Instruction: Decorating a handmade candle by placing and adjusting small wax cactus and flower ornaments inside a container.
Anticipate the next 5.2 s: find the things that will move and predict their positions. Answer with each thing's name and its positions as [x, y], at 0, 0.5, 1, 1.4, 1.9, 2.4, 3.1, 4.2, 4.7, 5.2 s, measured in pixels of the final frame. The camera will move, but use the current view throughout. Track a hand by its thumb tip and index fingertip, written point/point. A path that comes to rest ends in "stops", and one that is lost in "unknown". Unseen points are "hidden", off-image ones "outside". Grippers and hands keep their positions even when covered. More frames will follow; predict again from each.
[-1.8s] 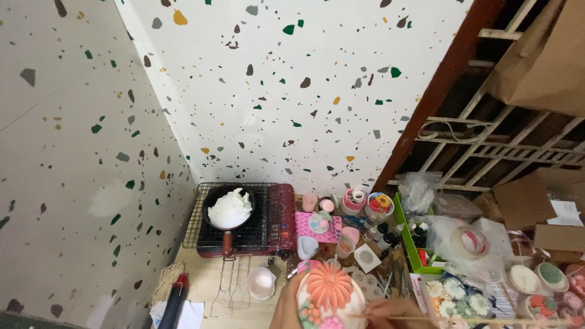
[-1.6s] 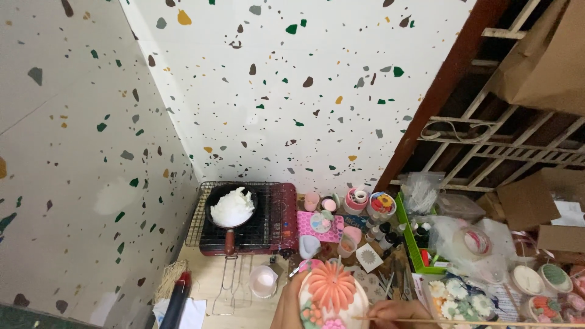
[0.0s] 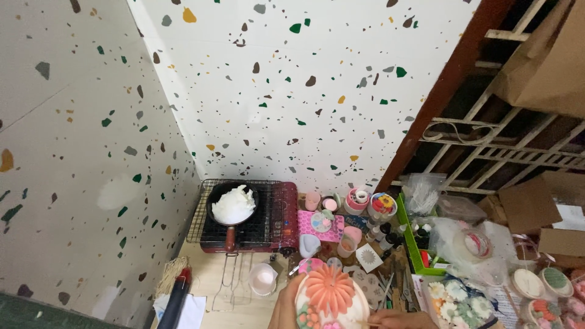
thin wooden skewer: [384, 326] [438, 317] [366, 323] [421, 326] [366, 323] [434, 314] [435, 312] [435, 328] [363, 328] outside
right hand: [393, 326]/[381, 319] [399, 320]/[392, 310] [379, 323]/[367, 322] [392, 315]/[373, 304] [372, 323]/[365, 325] [389, 318]/[378, 314] [375, 324]/[370, 314] [388, 317]/[378, 309] outside/[372, 328] [388, 318]/[376, 311]

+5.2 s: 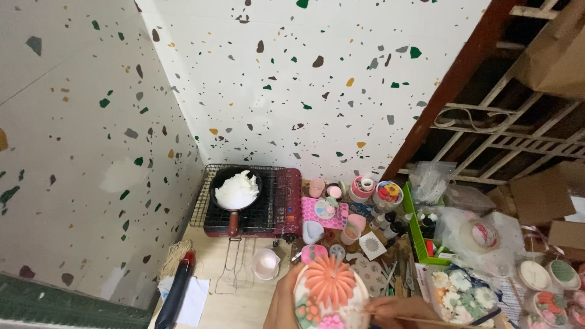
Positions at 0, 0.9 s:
right hand: [392, 309]/[379, 302] [375, 322]/[368, 322]

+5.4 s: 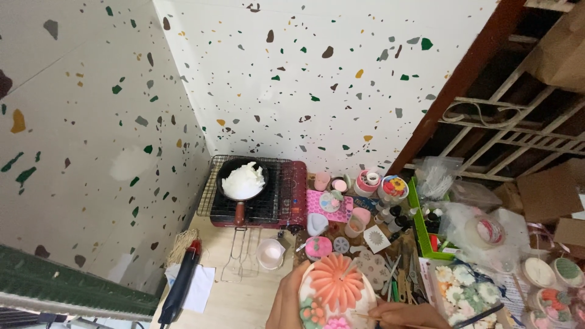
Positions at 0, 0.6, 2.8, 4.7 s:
thin wooden skewer: [402, 324] [405, 327] [426, 326] [446, 281]
left hand: [344, 308]/[308, 260] [338, 306]/[303, 260] [317, 297]/[303, 263] [326, 299]/[299, 265]
right hand: [405, 324]/[390, 312] [401, 328]/[387, 317] [392, 312]/[380, 314] [375, 294]/[377, 296]

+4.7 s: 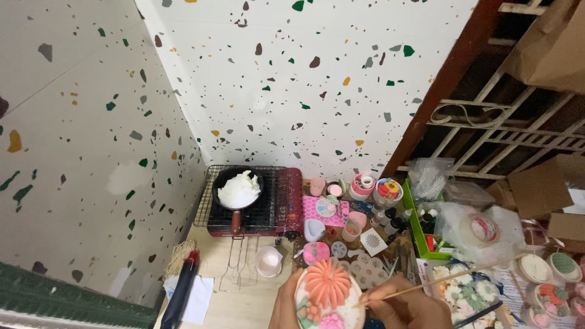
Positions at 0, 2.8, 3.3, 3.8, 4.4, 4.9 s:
left hand: [323, 303]/[296, 271] [332, 310]/[305, 266] [315, 300]/[306, 269] [330, 296]/[330, 267] [323, 298]/[301, 266] [316, 297]/[298, 268]

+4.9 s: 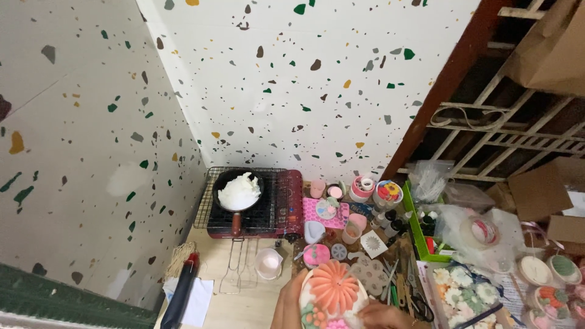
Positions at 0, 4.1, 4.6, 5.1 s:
round white candle container: [334, 303] [273, 292] hidden hidden
orange ribbed wax cactus: [334, 287] [276, 281] hidden hidden
small green wax cactus with orange buds: [314, 316] [266, 298] hidden hidden
left hand: [316, 299]/[298, 270] [272, 293]/[262, 272] unknown
right hand: [371, 316]/[360, 314] [324, 285]/[326, 283] outside [291, 328]/[293, 304]

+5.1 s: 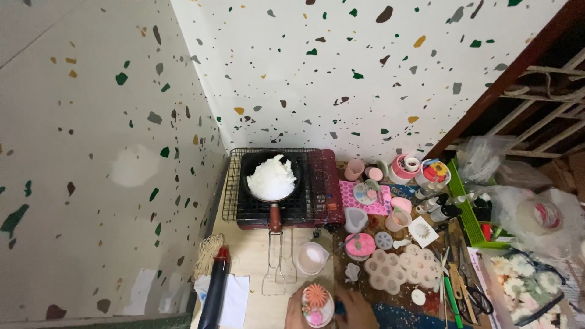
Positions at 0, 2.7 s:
right hand: [339, 317]/[337, 292] outside/[368, 319]

